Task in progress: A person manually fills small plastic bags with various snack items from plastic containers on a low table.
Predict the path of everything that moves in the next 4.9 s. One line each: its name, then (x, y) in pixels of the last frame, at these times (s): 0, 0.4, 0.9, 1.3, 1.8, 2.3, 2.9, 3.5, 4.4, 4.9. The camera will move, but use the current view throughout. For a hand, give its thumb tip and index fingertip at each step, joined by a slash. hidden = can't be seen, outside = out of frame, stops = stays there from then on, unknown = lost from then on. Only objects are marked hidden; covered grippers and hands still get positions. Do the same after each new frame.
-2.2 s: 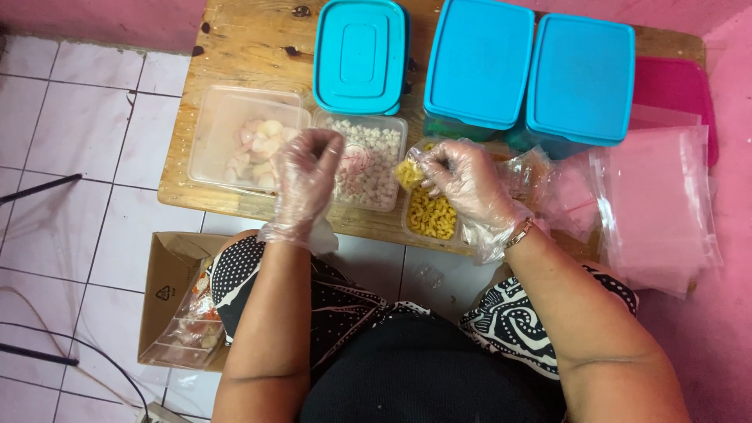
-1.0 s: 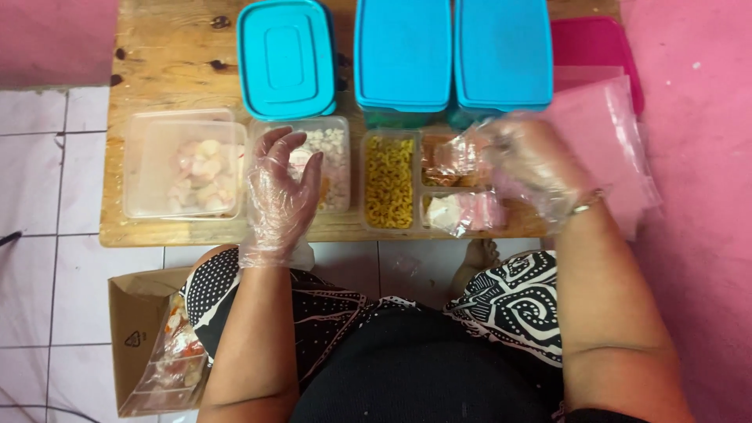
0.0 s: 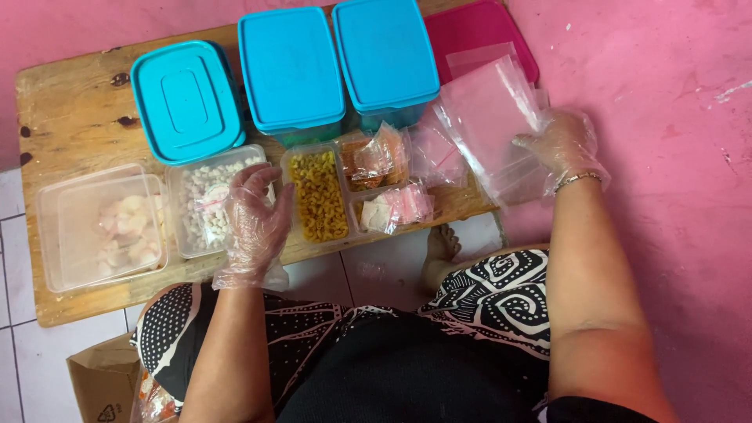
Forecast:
clear zip bag: (496, 127) (488, 133) (515, 88) (347, 144) (288, 167) (285, 177) (240, 181) (274, 218) (266, 216) (260, 218)
stack of clear plastic bags: (499, 135) (499, 135) (499, 135) (499, 135) (505, 128) (501, 130) (482, 147) stops
left hand: (294, 186)/(282, 174) (297, 187)/(285, 175) (291, 186)/(283, 175) (318, 207)/(325, 169) (259, 180)/(265, 175) (264, 182)/(267, 177) (227, 179)/(202, 171) (365, 263)/(284, 189) (358, 238)/(262, 178) (356, 243)/(248, 192)
right hand: (519, 142)/(538, 128) (518, 140)/(528, 137) (571, 88)/(565, 85) (436, 135)/(439, 122) (470, 175)/(496, 113) (489, 131)/(499, 97) (331, 167)/(328, 147) (318, 204)/(303, 177) (315, 240)/(290, 210) (312, 233)/(283, 210)

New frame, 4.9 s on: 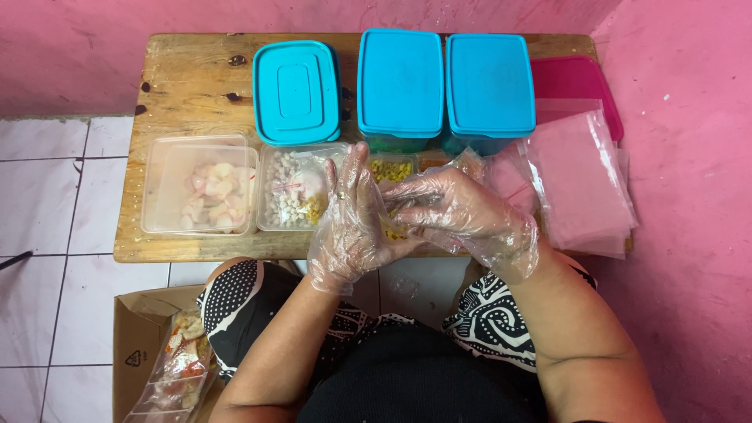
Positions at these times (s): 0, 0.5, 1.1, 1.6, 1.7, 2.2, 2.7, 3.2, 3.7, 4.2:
clear zip bag: (376, 197) (374, 191) (369, 159) (359, 135) (359, 132) (352, 188) (372, 202) (368, 167) (354, 158) (357, 164)
left hand: (429, 244)/(365, 173) (428, 248)/(372, 154) (388, 215)/(381, 162) (371, 203)/(380, 187) (376, 199)/(383, 194) (381, 198)/(376, 211) (392, 203)/(386, 228) (383, 190)/(367, 155) (380, 191)/(327, 150) (370, 187)/(326, 143)
right hand: (402, 224)/(377, 198) (396, 210)/(394, 224) (391, 199)/(388, 194) (374, 213)/(380, 180) (374, 213)/(380, 179) (379, 216)/(372, 192) (405, 178)/(393, 172) (394, 187)/(386, 178) (388, 208)/(390, 178) (384, 208)/(371, 198)

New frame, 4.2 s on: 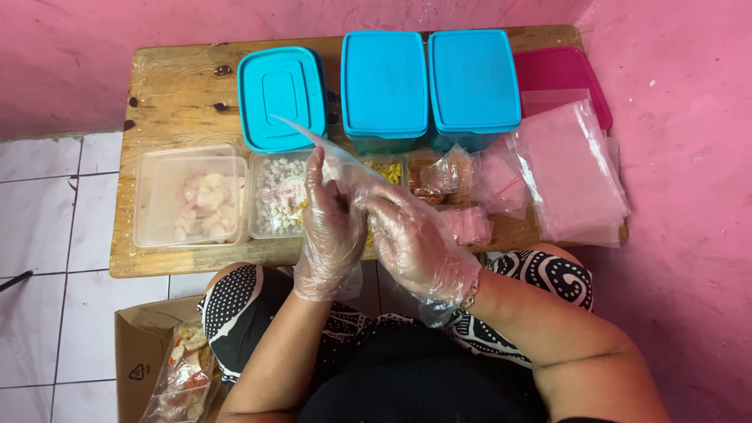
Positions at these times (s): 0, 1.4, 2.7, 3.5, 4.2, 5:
clear zip bag: (343, 167) (349, 162) (361, 167) (363, 171) (324, 178) (333, 170)
left hand: (359, 189)/(312, 147) (361, 197)/(357, 158) (327, 170)/(325, 163) (361, 201)/(372, 180) (313, 165)/(333, 170) (306, 154)/(329, 171)
right hand: (371, 209)/(357, 200) (346, 183)/(327, 173) (351, 158)/(316, 124) (344, 189)/(348, 128) (431, 192)/(410, 173) (515, 95)/(517, 103)

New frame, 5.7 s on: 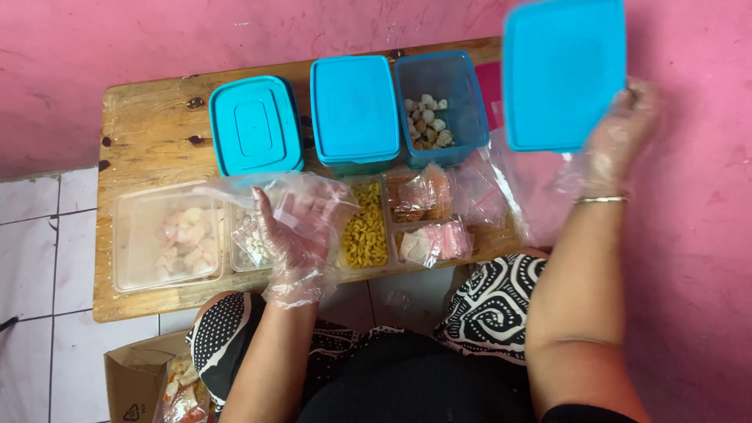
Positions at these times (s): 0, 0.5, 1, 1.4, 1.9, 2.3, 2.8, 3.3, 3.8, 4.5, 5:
clear zip bag: (288, 202) (279, 195) (291, 184) (300, 180) (301, 186) (298, 191) (299, 187) (299, 188) (298, 187) (304, 189) (297, 189)
blue rectangular lid: (564, 75) (503, 171) stops
left hand: (261, 192)/(295, 174) (247, 188)/(295, 167) (260, 174)/(305, 164) (269, 168)/(311, 160) (271, 175)/(321, 163) (267, 183)/(321, 169) (270, 175)/(309, 169) (273, 179)/(314, 168) (271, 177)/(320, 167) (271, 178)/(308, 173) (271, 182)/(322, 167)
right hand: (618, 96)/(615, 87) (572, 147)/(584, 152) (428, 133)/(437, 126) (436, 140)/(426, 110) (390, 140)/(385, 116) (397, 112)/(393, 100) (437, 119)/(436, 103) (441, 121)/(445, 127) (454, 117)/(446, 118) (429, 135)/(431, 128) (425, 104)/(420, 87)

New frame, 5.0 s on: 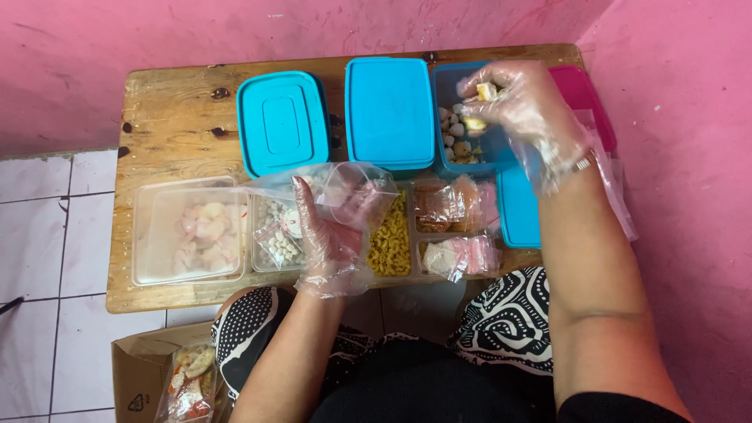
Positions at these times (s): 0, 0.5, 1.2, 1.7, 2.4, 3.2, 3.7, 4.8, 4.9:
clear zip bag: (324, 194) (318, 201) (327, 195) (328, 191) (327, 192) (329, 193) (323, 197) (314, 205) (315, 206)
stack of clear plastic bags: (609, 188) (609, 188) (609, 188) (609, 188) (609, 188) (609, 188) (609, 188) (592, 204) (593, 206)
left hand: (300, 185)/(350, 172) (291, 190)/(331, 176) (287, 185)/(332, 176) (292, 182)/(338, 169) (297, 182)/(338, 171) (300, 184)/(347, 173) (293, 188)/(332, 175) (282, 197)/(324, 172) (280, 194)/(332, 174)
right hand: (464, 115)/(461, 97) (362, 208)/(343, 184) (407, 152)/(401, 148) (460, 155)/(472, 148) (466, 147)/(470, 144) (447, 136)/(452, 134) (357, 218)/(356, 210) (578, 194)/(605, 194) (580, 195)/(602, 193)

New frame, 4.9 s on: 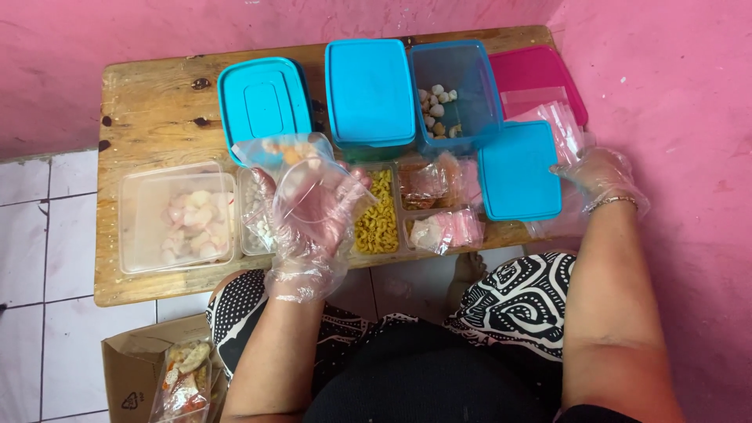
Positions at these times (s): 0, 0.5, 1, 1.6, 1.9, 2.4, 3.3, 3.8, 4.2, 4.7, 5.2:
clear zip bag: (300, 182) (298, 186) (302, 182) (299, 181) (299, 180) (306, 174) (293, 185) (298, 183) (308, 183) (319, 180) (306, 183)
blue rectangular lid: (518, 172) (518, 172) (515, 173) (577, 117) (489, 79) (451, 80) stops
stack of clear plastic bags: (564, 170) (563, 167) (565, 156) (565, 156) (565, 156) (565, 156) (555, 155) (562, 156) (557, 155) stops
left hand: (265, 170)/(315, 150) (269, 173)/(313, 153) (269, 170)/(310, 154) (273, 165)/(306, 149) (272, 168)/(307, 150) (279, 162)/(319, 151) (262, 173)/(296, 167) (255, 173)/(302, 176) (264, 177)/(307, 184) (293, 178)/(329, 175) (256, 174)/(304, 187)
right hand: (555, 169)/(577, 166) (564, 162)/(576, 159) (545, 169)/(557, 167) (616, 119)/(624, 109) (529, 76)/(535, 66) (486, 82)/(488, 81) (524, 165)/(557, 139) (538, 163)/(583, 143) (522, 166)/(568, 148) (527, 154)/(568, 152) (536, 150)/(566, 152)

